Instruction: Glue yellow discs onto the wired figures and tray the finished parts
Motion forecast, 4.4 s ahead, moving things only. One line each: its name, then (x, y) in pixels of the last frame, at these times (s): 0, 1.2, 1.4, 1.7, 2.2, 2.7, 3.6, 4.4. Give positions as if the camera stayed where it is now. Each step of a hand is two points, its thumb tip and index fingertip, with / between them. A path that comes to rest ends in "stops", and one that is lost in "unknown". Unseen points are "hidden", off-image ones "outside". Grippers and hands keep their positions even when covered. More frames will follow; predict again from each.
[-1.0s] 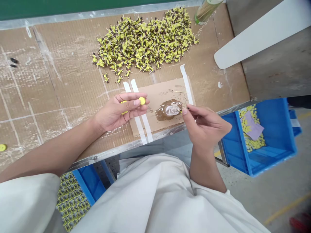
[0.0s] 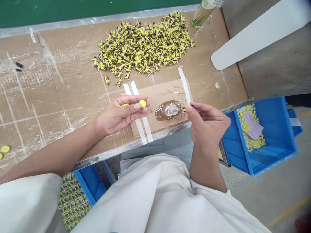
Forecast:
small yellow and black figure: (184, 110) (178, 111) (176, 111) (176, 111) (176, 111) (185, 110) (178, 108) (165, 112)
yellow disc: (142, 104) (146, 111) (145, 111) (145, 111) (146, 112) (146, 111) (147, 112) (147, 115)
handful of yellow discs: (125, 106) (129, 115) (128, 116) (128, 116) (129, 113) (129, 112) (129, 112) (128, 115)
left hand: (142, 106)/(144, 98) (144, 111)/(148, 108) (144, 111)/(148, 107) (144, 111)/(148, 107) (146, 114)/(149, 108) (145, 115)/(149, 107) (145, 115)/(149, 107) (144, 116)/(151, 111)
right hand: (187, 107)/(192, 103) (180, 114)/(181, 107) (179, 115)/(178, 107) (179, 114)/(178, 107) (179, 114)/(179, 108) (189, 108)/(194, 103) (181, 110)/(186, 106) (166, 110)/(168, 105)

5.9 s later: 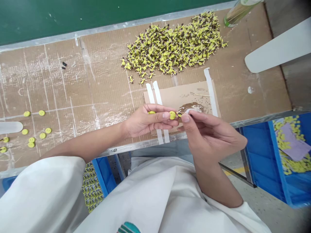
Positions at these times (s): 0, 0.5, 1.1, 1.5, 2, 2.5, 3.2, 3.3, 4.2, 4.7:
small yellow and black figure: (180, 116) (178, 116) (175, 117) (174, 117) (175, 115) (177, 112) (174, 108) (175, 107) (199, 105) (178, 106)
yellow disc: (172, 115) (172, 116) (171, 116) (171, 117) (172, 114) (174, 113) (171, 109) (172, 108) (169, 105) (171, 107)
handful of yellow discs: (152, 113) (152, 113) (151, 113) (151, 114) (151, 114) (152, 112) (150, 109) (150, 109) (148, 105) (147, 107)
left hand: (171, 115)/(176, 112) (171, 116)/(175, 113) (170, 116)/(176, 114) (170, 117)/(175, 114) (172, 114)/(174, 112) (174, 113)/(178, 110) (174, 108)/(175, 108) (173, 108)/(176, 107) (170, 104)/(172, 100) (171, 108)/(172, 100)
right hand: (184, 117)/(192, 110) (180, 120)/(191, 112) (178, 122)/(188, 115) (178, 122)/(186, 116) (178, 119)/(186, 112) (179, 117)/(187, 109) (177, 109)/(185, 102) (177, 109)/(185, 101) (205, 104)/(217, 100) (183, 106)/(189, 100)

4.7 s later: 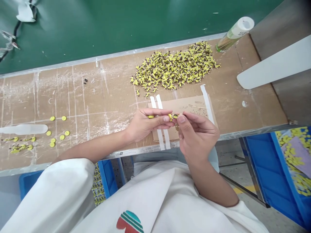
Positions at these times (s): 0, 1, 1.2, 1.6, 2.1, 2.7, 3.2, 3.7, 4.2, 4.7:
small yellow and black figure: (175, 117) (176, 115) (177, 115) (180, 115) (183, 115) (182, 116) (182, 120) (180, 120) (177, 120) (176, 120)
left hand: (170, 118)/(172, 112) (172, 118)/(175, 112) (173, 118)/(175, 111) (174, 121)/(177, 113) (174, 121)/(176, 114) (174, 120)/(175, 114) (172, 124)/(172, 115) (173, 126)/(172, 116) stops
right hand: (179, 118)/(184, 113) (180, 116)/(185, 112) (182, 116)/(186, 111) (183, 114)/(185, 111) (187, 113)/(188, 111) (188, 115)/(188, 111) (186, 121)/(194, 116) (184, 123)/(192, 118) (179, 125)/(189, 119) (178, 125)/(187, 119)

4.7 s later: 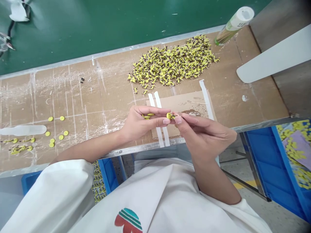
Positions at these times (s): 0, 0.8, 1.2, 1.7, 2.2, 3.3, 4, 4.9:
small yellow and black figure: (173, 116) (169, 113) (169, 113) (169, 112) (170, 112) (173, 118) (170, 124) (169, 124)
yellow disc: (169, 116) (167, 113) (166, 112) (166, 111) (167, 112) (168, 126) (168, 132) (168, 132)
handful of yellow discs: (149, 116) (148, 115) (147, 115) (147, 115) (146, 115) (146, 120) (145, 126) (142, 125)
left hand: (170, 122)/(170, 112) (168, 120)/(167, 108) (167, 119)/(162, 115) (168, 118)/(163, 115) (168, 118)/(165, 113) (168, 133)/(168, 125) (168, 138)/(164, 128) (168, 139)/(164, 131)
right hand: (176, 121)/(184, 114) (172, 119)/(179, 112) (171, 117)/(178, 110) (171, 115)/(177, 110) (173, 113)/(179, 109) (171, 122)/(178, 113) (170, 127)/(175, 118) (171, 136)/(188, 118)

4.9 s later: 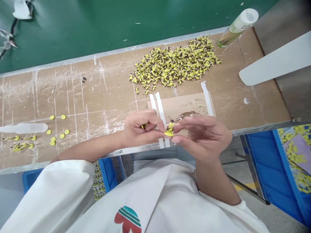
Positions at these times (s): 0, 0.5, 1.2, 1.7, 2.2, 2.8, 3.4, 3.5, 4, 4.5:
small yellow and black figure: (171, 126) (173, 123) (173, 125) (149, 136) (119, 129) (114, 112) (111, 102) stops
yellow disc: (169, 134) (171, 131) (171, 133) (148, 144) (119, 131) (115, 114) (113, 104) stops
handful of yellow discs: (143, 126) (145, 125) (144, 130) (118, 142) (98, 140) (97, 137) (109, 134) (118, 132) (141, 104) hidden
left hand: (168, 140)/(165, 133) (170, 138)/(168, 130) (171, 145)/(168, 133) (145, 147)/(142, 144) (118, 135)/(113, 127) (89, 127)/(89, 122) (107, 122)/(103, 125) (117, 120)/(112, 125) (146, 91)/(146, 95) (169, 94)/(164, 103)
right hand: (172, 138)/(190, 121) (173, 134)/(182, 128) (178, 135)/(174, 135) (152, 148)/(157, 126) (114, 128)/(120, 122) (112, 105)/(113, 102) (114, 143)/(113, 141) (122, 143)/(120, 139) (246, 120)/(244, 115) (205, 108)/(205, 104)

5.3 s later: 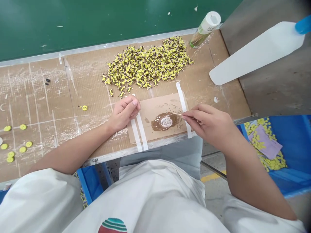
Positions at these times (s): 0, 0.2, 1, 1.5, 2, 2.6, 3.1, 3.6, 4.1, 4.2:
handful of yellow discs: hidden hidden (130, 107) (126, 107) (125, 110) (125, 110) (126, 112) (126, 113) (131, 108) hidden
wooden toothpick: (177, 115) (175, 119) (174, 125) (173, 125) (173, 124) (174, 124) (171, 124) stops
left hand: (139, 101)/(137, 108) (139, 104)/(139, 112) (135, 93)/(135, 103) (130, 91)/(131, 100) (131, 92)/(132, 100) (133, 93)/(134, 100) (136, 93)/(133, 102) (135, 93)/(133, 102) (137, 95)/(137, 106) (138, 103)/(141, 114)
right hand: (186, 120)/(182, 116) (182, 122)/(178, 117) (180, 132)/(179, 126) (179, 131)/(179, 125) (179, 130)/(179, 125) (180, 131)/(179, 125) (179, 130)/(176, 125) (179, 131)/(177, 127) (176, 131)/(177, 126) (176, 131)/(177, 126)

